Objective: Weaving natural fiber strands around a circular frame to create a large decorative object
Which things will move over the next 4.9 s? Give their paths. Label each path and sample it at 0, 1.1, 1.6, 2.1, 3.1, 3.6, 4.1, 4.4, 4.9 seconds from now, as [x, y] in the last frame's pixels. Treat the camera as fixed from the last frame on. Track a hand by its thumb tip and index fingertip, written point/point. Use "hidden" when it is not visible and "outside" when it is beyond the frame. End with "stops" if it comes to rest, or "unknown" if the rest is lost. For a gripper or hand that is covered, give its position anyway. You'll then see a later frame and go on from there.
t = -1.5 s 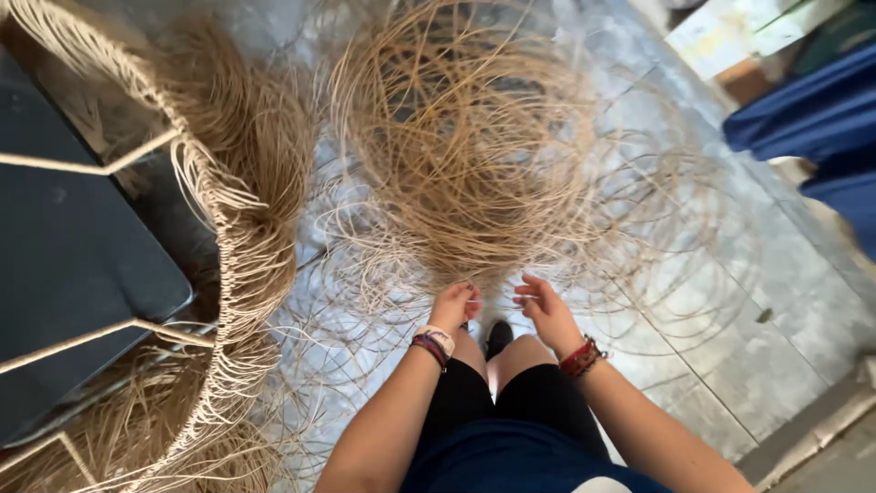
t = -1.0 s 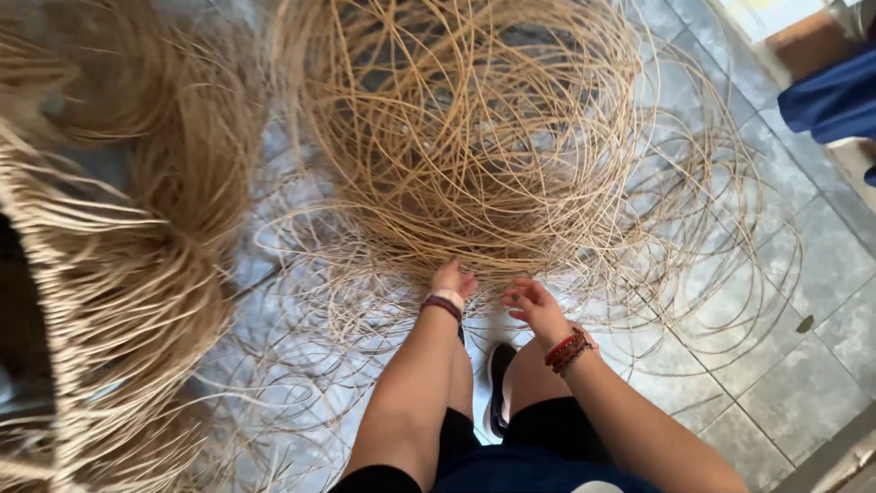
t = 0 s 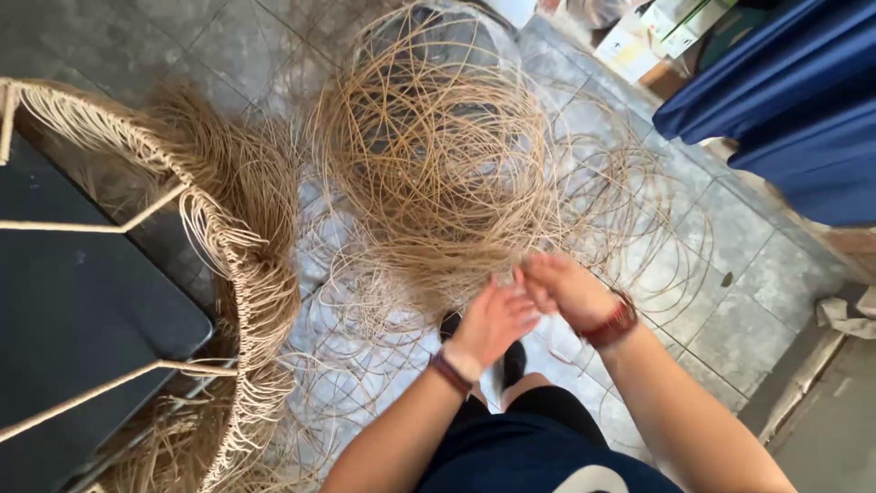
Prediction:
long tan fiber strand: [517, 274] [657, 273] [647, 249] [696, 314] [644, 321] [646, 287] [635, 318] [676, 352] [658, 313]
left hand: [492, 277]/[524, 276] [618, 229]/[639, 229] [545, 180]/[560, 175] [677, 273]/[704, 282] [552, 220]/[574, 223] [666, 324]/[663, 307] [551, 240]/[570, 233] [689, 388]/[686, 398] [632, 260]/[643, 266]
right hand: [526, 265]/[519, 280] [683, 286]/[665, 289] [710, 311]/[696, 319] [698, 322]/[686, 327] [707, 370]/[701, 388] [658, 287]/[632, 289] [728, 340]/[694, 348] [660, 295]/[629, 305] [724, 334]/[681, 329]

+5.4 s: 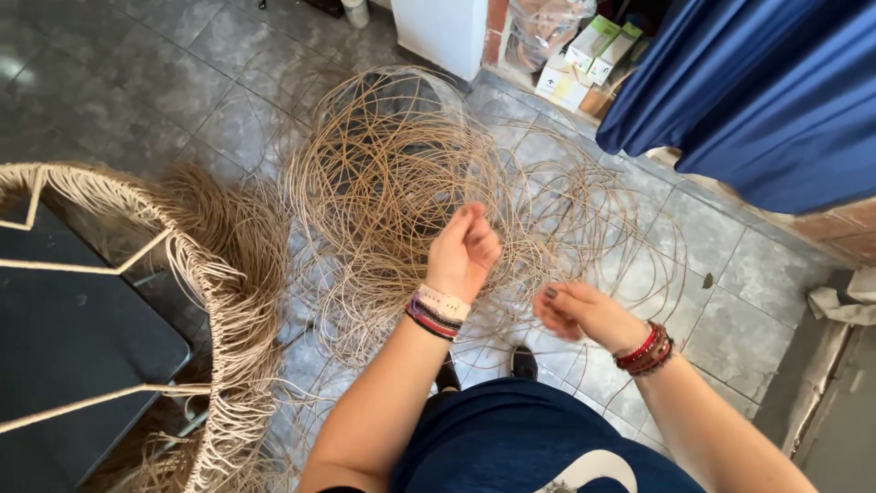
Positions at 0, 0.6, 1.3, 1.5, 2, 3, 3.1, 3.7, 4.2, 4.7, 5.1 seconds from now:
long tan fiber strand: [517, 268] [523, 274] [528, 267] [546, 268] [533, 253] [527, 330] [491, 337] [303, 462] outside outside outside
left hand: [474, 215]/[491, 214] [478, 201]/[505, 202] [500, 220]/[537, 222] [541, 247]/[575, 241] [396, 203]/[407, 195] [546, 359]/[510, 313] [474, 381]/[468, 367] outside outside outside outside
right hand: [540, 289]/[533, 309] [538, 302]/[533, 322] [533, 296]/[530, 324] [532, 297]/[527, 324] [653, 293]/[651, 313] [535, 339]/[528, 336] [522, 320]/[516, 316] [333, 416]/[346, 409] outside outside outside

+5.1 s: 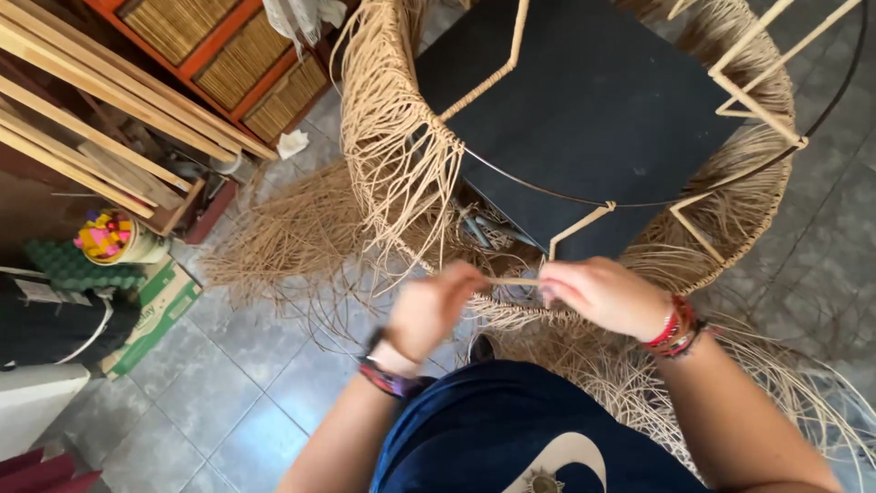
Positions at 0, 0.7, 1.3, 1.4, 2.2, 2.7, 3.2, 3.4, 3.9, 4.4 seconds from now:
long tan fiber strand: [512, 282] [544, 264] [538, 206] [539, 220] [545, 214] [533, 220] stops
left hand: [480, 287]/[487, 276] [476, 245]/[478, 235] [527, 223]/[516, 231] [532, 254]/[524, 262] [548, 261]/[537, 257] [545, 286]/[544, 291] [527, 291]/[530, 296] [520, 331]/[514, 341] [537, 288]/[525, 297] [519, 288]/[514, 294]
right hand: [554, 287]/[531, 281] [588, 242]/[574, 250] [546, 222]/[556, 180] [549, 246]/[542, 224] [551, 242]/[542, 245] [540, 229]/[537, 231] [534, 227]/[528, 229] [533, 226]/[527, 227] [527, 229]/[523, 231] [537, 233]/[532, 235]

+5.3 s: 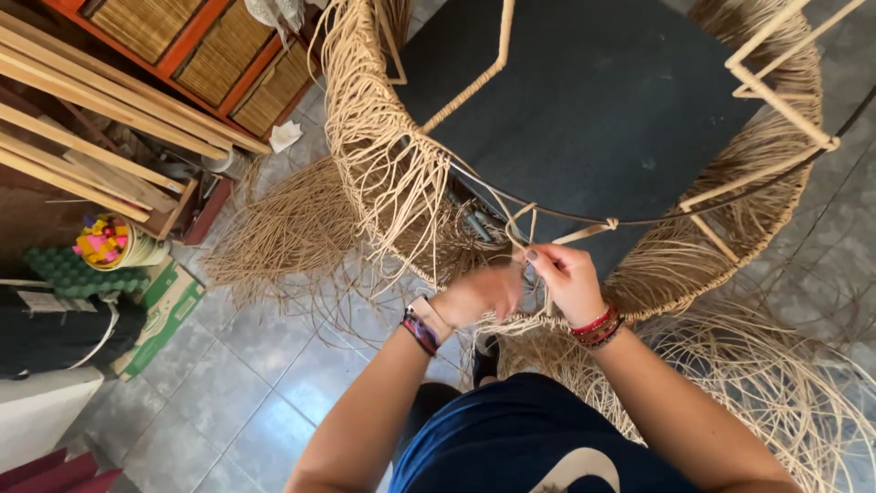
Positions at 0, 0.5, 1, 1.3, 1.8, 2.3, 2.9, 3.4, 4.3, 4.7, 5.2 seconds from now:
long tan fiber strand: [520, 238] [529, 240] [537, 232] [542, 230] [545, 230] [532, 243] [403, 250] [430, 187] [436, 200] [438, 180] [421, 172]
left hand: [502, 297]/[504, 313] [485, 317]/[481, 298] [489, 226]/[506, 242] [482, 140]/[487, 176] [482, 95]/[483, 126] [480, 264]/[478, 298] [340, 312]/[355, 317] [437, 212]/[435, 198] [442, 214]/[434, 221] [447, 181]/[445, 187] [465, 187]/[407, 146]
right hand: [527, 252]/[521, 252] [536, 260]/[525, 266] [551, 253]/[539, 245] [554, 261]/[546, 251] [550, 290]/[536, 293] [521, 304]/[522, 318] [454, 173]/[464, 178] [451, 163]/[458, 167] [460, 179]/[472, 177] [455, 172]/[466, 182] [454, 172]/[465, 176]

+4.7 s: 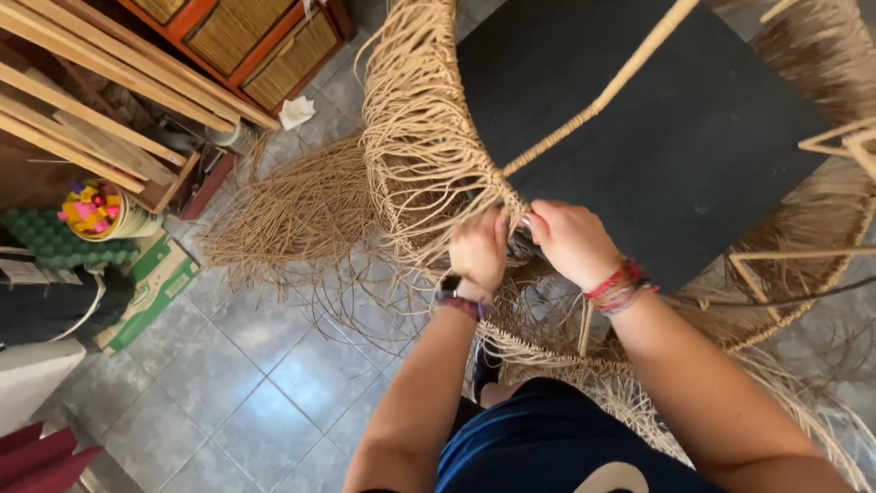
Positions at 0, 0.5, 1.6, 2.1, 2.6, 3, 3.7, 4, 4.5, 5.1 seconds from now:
left hand: [507, 216]/[500, 221] [535, 233]/[480, 183] [448, 314]/[454, 274] outside outside outside outside outside outside outside
right hand: [528, 218]/[537, 228] [527, 218]/[535, 221] [481, 393]/[499, 365] outside outside outside/[598, 492] outside outside outside outside

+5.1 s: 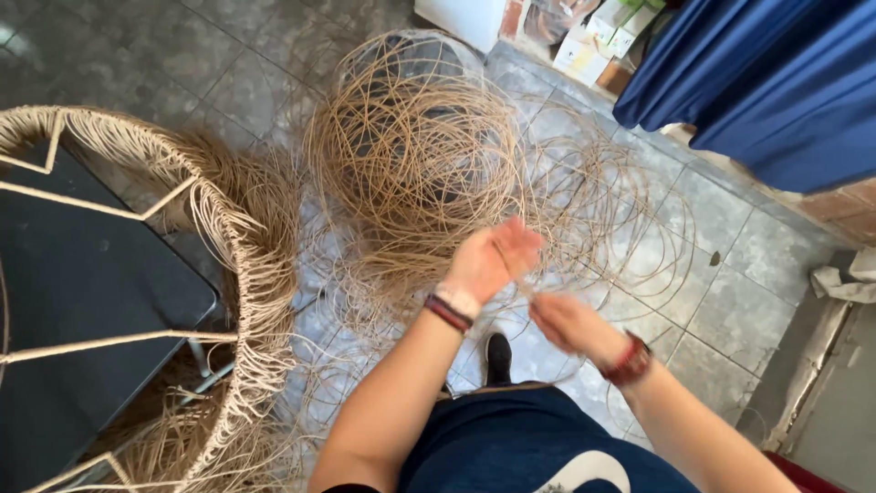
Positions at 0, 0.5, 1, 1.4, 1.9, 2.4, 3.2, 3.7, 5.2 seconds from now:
long tan fiber strand: [520, 282] [550, 290] [515, 275] [546, 285] [536, 270] [547, 260] [522, 286] [559, 275] [357, 399]
left hand: [508, 235]/[523, 247] [544, 335]/[531, 345] [523, 211]/[538, 224] [540, 317]/[542, 329] [545, 236]/[553, 225] [514, 308]/[533, 305] [514, 255]/[538, 264] [514, 272]/[516, 258] [332, 473]/[336, 464]
right hand: [538, 309]/[531, 325] [537, 223]/[519, 230] [547, 301]/[529, 297] [563, 233]/[535, 233] [527, 287]/[528, 305] [577, 192]/[557, 194] [536, 297]/[537, 310] [598, 293]/[590, 300] [394, 367]/[396, 362]

